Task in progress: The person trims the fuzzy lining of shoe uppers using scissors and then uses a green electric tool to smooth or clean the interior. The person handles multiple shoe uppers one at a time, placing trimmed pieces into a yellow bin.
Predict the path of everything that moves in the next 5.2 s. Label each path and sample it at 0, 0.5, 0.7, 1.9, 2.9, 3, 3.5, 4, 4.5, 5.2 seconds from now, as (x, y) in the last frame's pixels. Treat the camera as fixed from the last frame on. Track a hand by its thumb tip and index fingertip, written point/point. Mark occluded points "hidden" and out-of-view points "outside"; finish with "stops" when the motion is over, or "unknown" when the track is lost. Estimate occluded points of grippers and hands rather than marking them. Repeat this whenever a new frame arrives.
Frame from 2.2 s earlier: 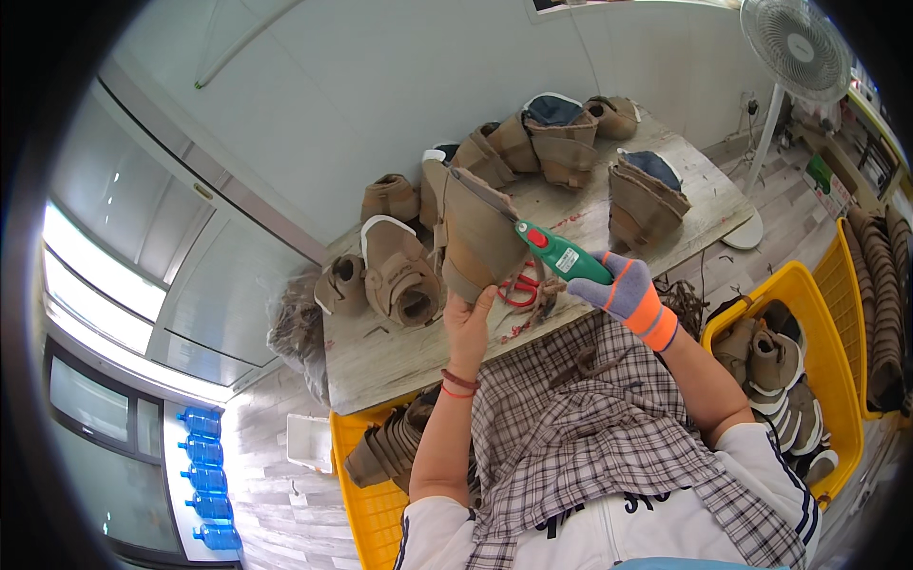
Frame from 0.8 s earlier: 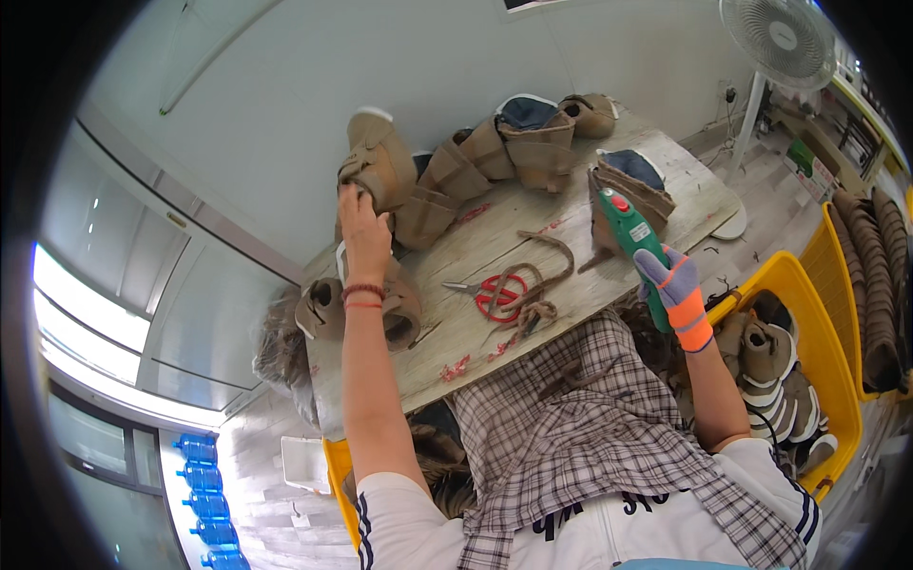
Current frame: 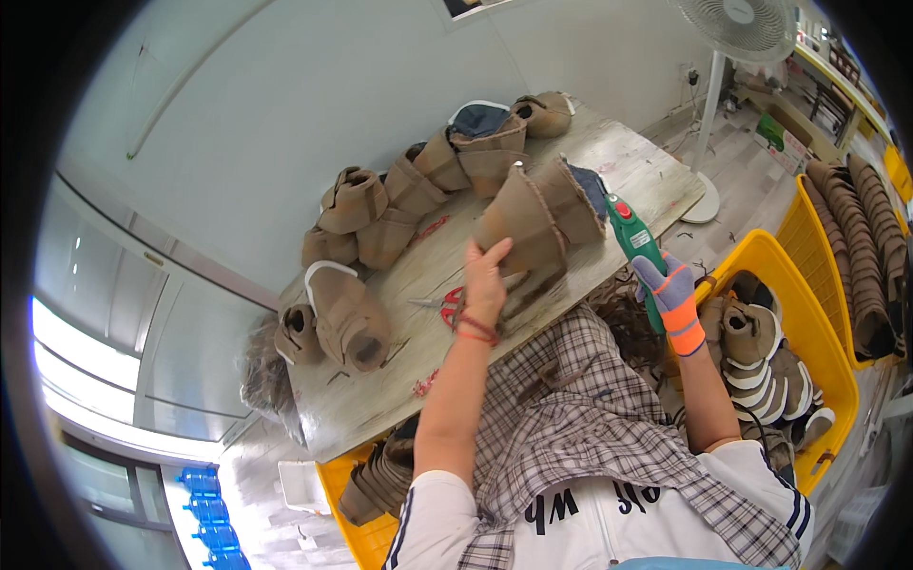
green electric cutter: (636, 242) (516, 307) (498, 318) (476, 319) (475, 294) (475, 295) (509, 297) (587, 275) (618, 283) (622, 263)
brown shoe upper: (521, 232) (351, 321) (354, 329) (346, 322) (386, 298) (391, 302) (366, 355) (319, 385) (323, 394) (323, 394)
brown shoe upper: (573, 201) (573, 201) (573, 201) (573, 201) (573, 201) (573, 201) (573, 201) (573, 201) (573, 201) (488, 261)
bunch of brown trimmed lining strips: (480, 328) (480, 328) (480, 328) (480, 328) (480, 328) (480, 328) (480, 328) (480, 328) (509, 334) (552, 409)
left hand: (511, 241)/(500, 224) (304, 338)/(311, 322) (308, 346)/(316, 329) (349, 365)/(332, 334) (442, 368)/(439, 352) (446, 371)/(445, 355) (410, 428)/(403, 418) (339, 404)/(321, 401) (501, 365)/(505, 350) (461, 249)/(465, 240)
right hand: (636, 260)/(637, 263) (534, 336)/(537, 284) (522, 344)/(520, 290) (491, 359)/(491, 303) (487, 323)/(492, 308) (488, 320)/(493, 311) (523, 312)/(529, 311) (595, 293)/(598, 294) (623, 297)/(622, 299) (624, 289)/(637, 267)

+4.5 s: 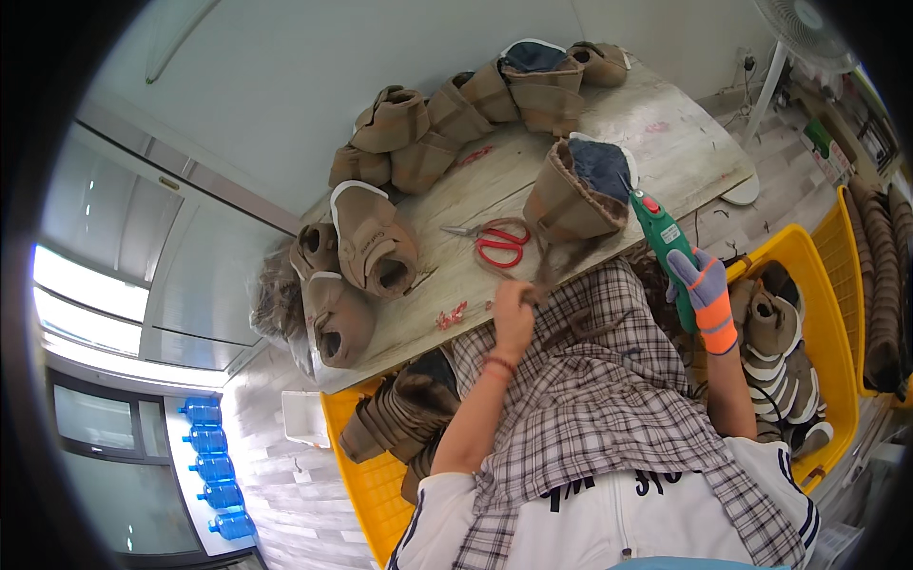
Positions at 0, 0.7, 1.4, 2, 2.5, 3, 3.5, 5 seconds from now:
green electric cutter: (666, 239) (672, 220) (615, 244) (601, 237) (585, 229) (583, 216) (589, 208) (646, 198)
brown shoe upper: (573, 195) (558, 180) (489, 221) (484, 204) (480, 189) (490, 188) (506, 198) (314, 205)
bunch of brown trimmed lining strips: (549, 274) (585, 348) stops
left hand: (529, 308)/(536, 292) (506, 179)/(510, 171) (433, 212)/(448, 207) (443, 217)/(447, 193) (481, 240)/(468, 210) (511, 258)/(508, 243) (508, 290)/(519, 273) (412, 166)/(414, 173)
right hand: (671, 254)/(667, 257) (672, 246)/(685, 228) (626, 279)/(642, 228) (607, 273)/(620, 227) (592, 265)/(601, 231) (589, 248)/(596, 231) (598, 229)/(602, 238) (650, 213)/(651, 219)

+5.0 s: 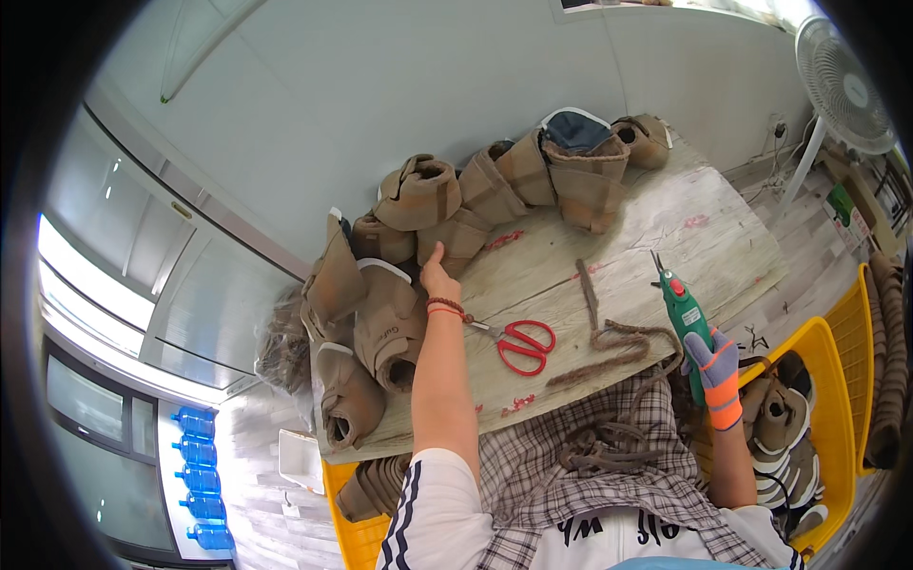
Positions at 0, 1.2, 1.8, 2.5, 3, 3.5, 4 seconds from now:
green electric cutter: (686, 316) (586, 359) (593, 388) (587, 395) (594, 384) (603, 355) (601, 332)
brown shoe upper: (454, 239) (394, 364) (429, 372) (450, 405) (469, 355) (497, 327) (513, 325)
left hand: (444, 240)/(445, 246) (329, 356)/(341, 333) (359, 354)/(372, 335) (406, 410)/(402, 362) (491, 403)/(490, 380) (527, 405)/(533, 388) (529, 405)/(530, 385)
right hand: (689, 335)/(688, 337) (592, 396)/(613, 341) (596, 423)/(619, 368) (589, 443)/(609, 374) (599, 436)/(606, 372) (608, 402)/(610, 364) (609, 370)/(609, 354)

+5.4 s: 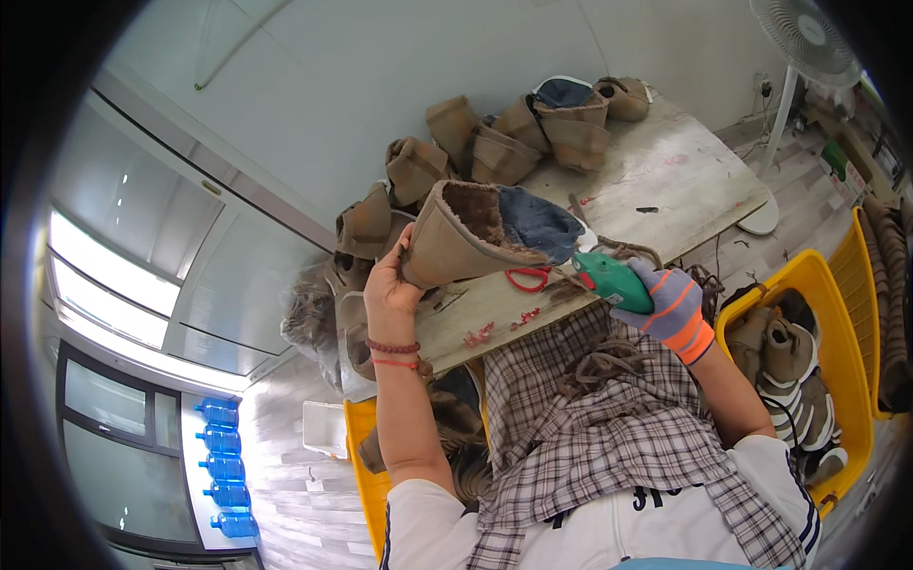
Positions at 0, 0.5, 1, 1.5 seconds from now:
green electric cutter: (612, 281) (612, 291) (601, 279) (585, 272)
brown shoe upper: (471, 235) (495, 244) (510, 237) (499, 219)
left hand: (400, 241)/(409, 225) (429, 250)/(437, 234) (438, 250)/(442, 233) (465, 267)/(443, 236)
right hand: (619, 310)/(635, 261) (621, 318)/(635, 269) (604, 312)/(622, 259) (589, 311)/(596, 263)

